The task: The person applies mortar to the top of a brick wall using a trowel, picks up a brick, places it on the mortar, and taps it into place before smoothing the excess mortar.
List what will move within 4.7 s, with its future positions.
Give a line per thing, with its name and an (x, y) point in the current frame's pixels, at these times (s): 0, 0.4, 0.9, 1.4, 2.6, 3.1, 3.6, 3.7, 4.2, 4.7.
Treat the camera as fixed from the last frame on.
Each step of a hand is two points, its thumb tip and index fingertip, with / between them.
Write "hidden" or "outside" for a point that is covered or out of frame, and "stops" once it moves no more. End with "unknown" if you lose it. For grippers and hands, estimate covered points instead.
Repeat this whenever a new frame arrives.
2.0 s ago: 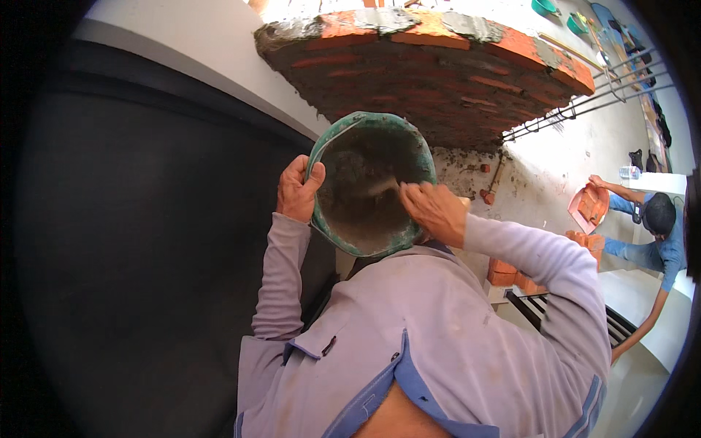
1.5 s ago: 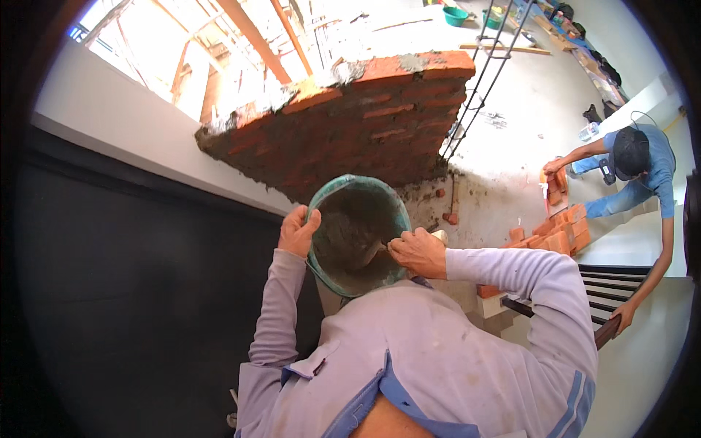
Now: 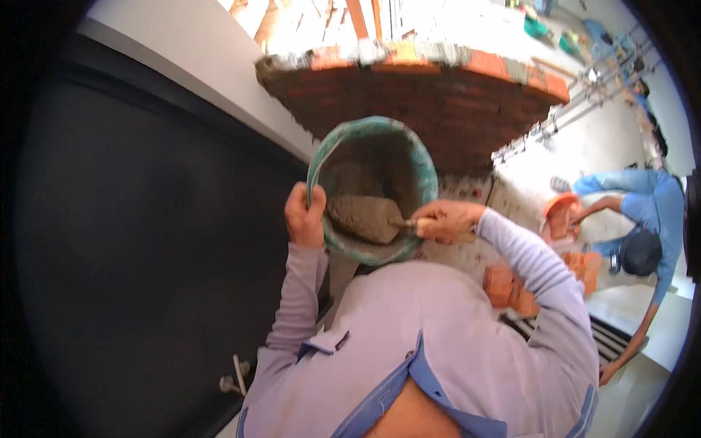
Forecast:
steel trowel with wooden handle: (376, 220) (352, 89) (360, 35) (401, 35) (417, 205) (423, 194) (437, 222) (461, 220) (453, 242) (399, 183)
green plastic bucket: (372, 191) (339, 159) (331, 152) (331, 157) (416, 184) (426, 188) (426, 200) (430, 202) (439, 203) (389, 172)
left hand: (321, 184)/(315, 201) (297, 161)/(296, 179) (303, 150)/(299, 165) (308, 152)/(300, 167) (388, 138)/(373, 147) (411, 141)/(395, 150) (429, 160)/(414, 162) (464, 181)/(448, 174) (474, 204)/(463, 192) (344, 158)/(339, 175)
right hand: (417, 229)/(424, 233) (402, 105)/(399, 109) (376, 45)/(374, 35) (427, 78)/(423, 61) (450, 231)/(447, 212) (458, 223)/(453, 207) (465, 244)/(461, 226) (477, 236)/(476, 220) (469, 257)/(467, 240) (451, 224)/(435, 209)

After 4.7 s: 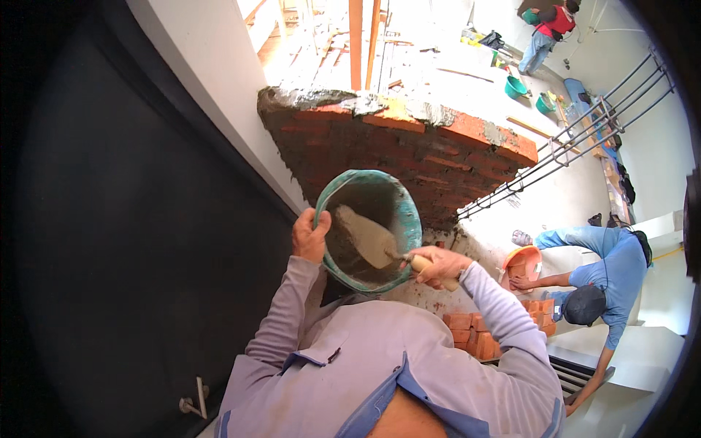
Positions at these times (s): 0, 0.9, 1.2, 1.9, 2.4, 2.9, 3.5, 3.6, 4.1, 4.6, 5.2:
steel trowel with wooden handle: (375, 241) (377, 131) (428, 177) (412, 264) (371, 265) (421, 124) (401, 242) (403, 246) (434, 330) (401, 395) (302, 385)
green plastic bucket: (368, 230) (331, 194) (345, 197) (427, 247) (396, 231) (341, 217) (357, 236) (373, 255) (428, 346) (397, 384) (391, 391)
left hand: (330, 212)/(321, 227) (317, 198)/(307, 210) (318, 188)/(308, 199) (420, 232)/(405, 225) (381, 215)/(366, 218) (314, 206)/(308, 209) (340, 223)/(342, 211) (358, 231)/(362, 220) (411, 303)/(416, 298) (396, 341)/(404, 339) (397, 347)/(398, 349)
right hand: (419, 282)/(405, 267) (391, 177)/(397, 177) (437, 229)/(440, 215) (421, 286)/(425, 279) (397, 294)/(391, 288) (428, 176)/(429, 162) (371, 274)/(381, 269) (368, 275)/(380, 272) (392, 337)/(403, 340) (385, 376)/(385, 380) (309, 371)/(307, 367)

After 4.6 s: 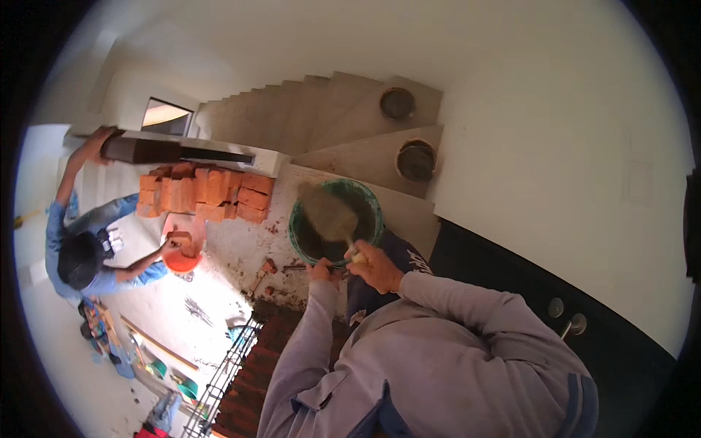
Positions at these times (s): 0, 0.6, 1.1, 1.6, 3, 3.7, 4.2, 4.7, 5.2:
steel trowel with wooden handle: (332, 217) (446, 176) (407, 141) (434, 148) (279, 302) (287, 295) (335, 283) (315, 290) (301, 291)
green plastic bucket: (335, 223) (345, 176) (349, 157) (380, 134) (403, 182) stops
tan bucket of mortar: (416, 161) (416, 161) (409, 158) (415, 162) (300, 308) (311, 302) stops
left hand: (329, 261)/(318, 252) (327, 236)/(324, 228) (325, 207)/(325, 203) (376, 167)/(372, 168) (397, 283)/(387, 288) (400, 267)/(401, 271) (400, 271)/(401, 272) (401, 276)/(402, 277) (401, 277)/(402, 277)
right hand: (354, 268)/(353, 254) (434, 199)/(435, 204) (416, 161)/(420, 160) (435, 172)/(434, 176) (296, 304)/(299, 300) (299, 286)/(295, 281) (332, 271)/(330, 271) (323, 286)/(320, 277) (306, 290)/(309, 280)

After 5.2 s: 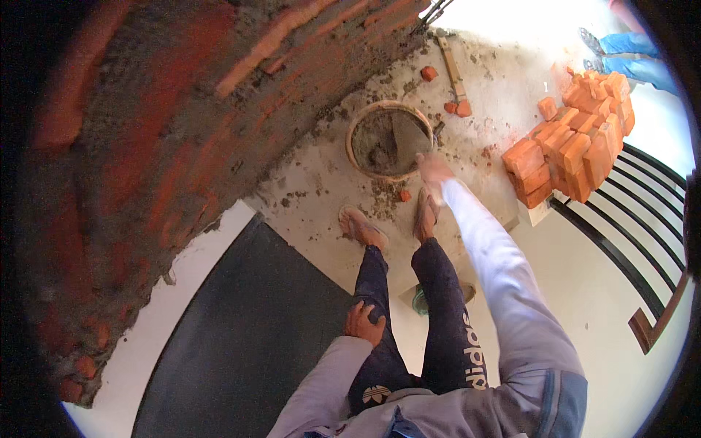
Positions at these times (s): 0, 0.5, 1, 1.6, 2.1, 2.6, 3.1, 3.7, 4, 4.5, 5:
steel trowel with wooden handle: (413, 145) (399, 162) (397, 172) (383, 161) (406, 159) (392, 154) (436, 206) hidden hidden hidden hidden
left hand: (382, 320)/(371, 307) (382, 322)/(372, 310) (380, 299)/(372, 290) (371, 298)/(364, 288) (379, 320)/(377, 309) (377, 318)/(374, 307) (386, 316)/(377, 305) unknown
right hand: (414, 162)/(419, 168) (396, 175)/(403, 178) (409, 191)/(403, 196) (387, 178)/(390, 175) (403, 189)/(410, 186) (391, 181)/(394, 182) (486, 250)/(486, 246) unknown

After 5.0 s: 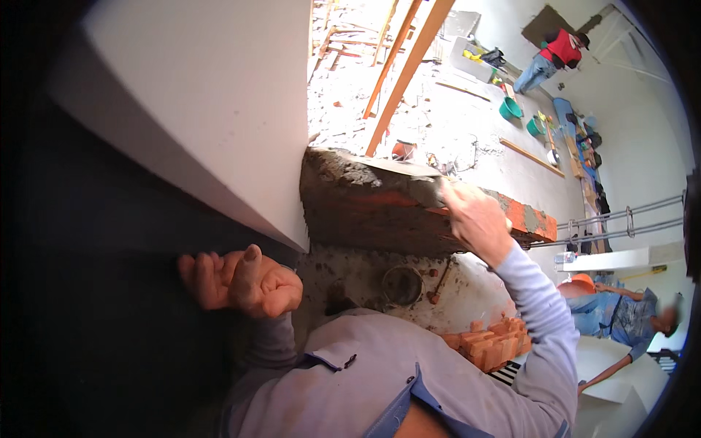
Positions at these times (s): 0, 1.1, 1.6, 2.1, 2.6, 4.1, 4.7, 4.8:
steel trowel with wooden handle: (407, 169) (423, 195) (372, 157) (350, 141) (420, 161) (427, 279) (405, 292) (402, 289)
left hand: (276, 317)/(247, 243) (277, 311)/(262, 232) (266, 305)/(254, 240) (264, 268)/(241, 241) (254, 258)/(240, 232) (352, 340)/(348, 326) (337, 363)/(329, 348) (335, 362)/(328, 348)
right hand: (456, 208)/(450, 189) (438, 249)/(446, 233) (437, 196)/(425, 163) (394, 169)/(397, 164) (458, 199)/(462, 194) (429, 299)/(434, 298) (402, 309)/(404, 309) (401, 304)/(402, 306)

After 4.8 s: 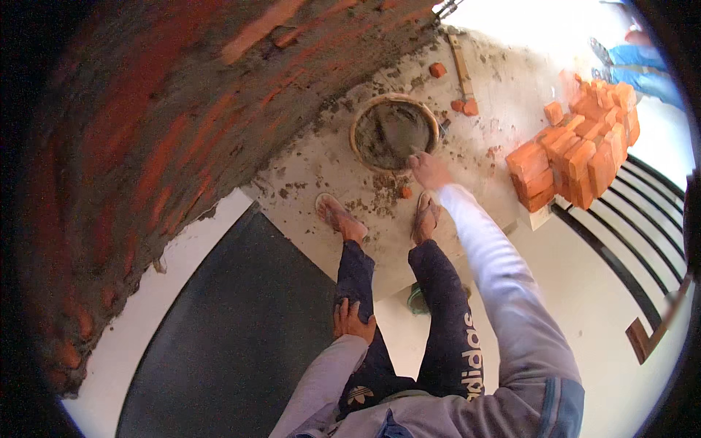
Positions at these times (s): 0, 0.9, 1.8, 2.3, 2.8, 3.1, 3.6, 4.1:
steel trowel with wooden handle: (401, 137) (395, 140) hidden hidden hidden (67, 318) hidden hidden
left hand: (373, 319)/(357, 301) (362, 321)/(350, 305) (343, 327)/(328, 306) unknown
right hand: (415, 163)/(421, 162) (393, 161)/(396, 167) unknown

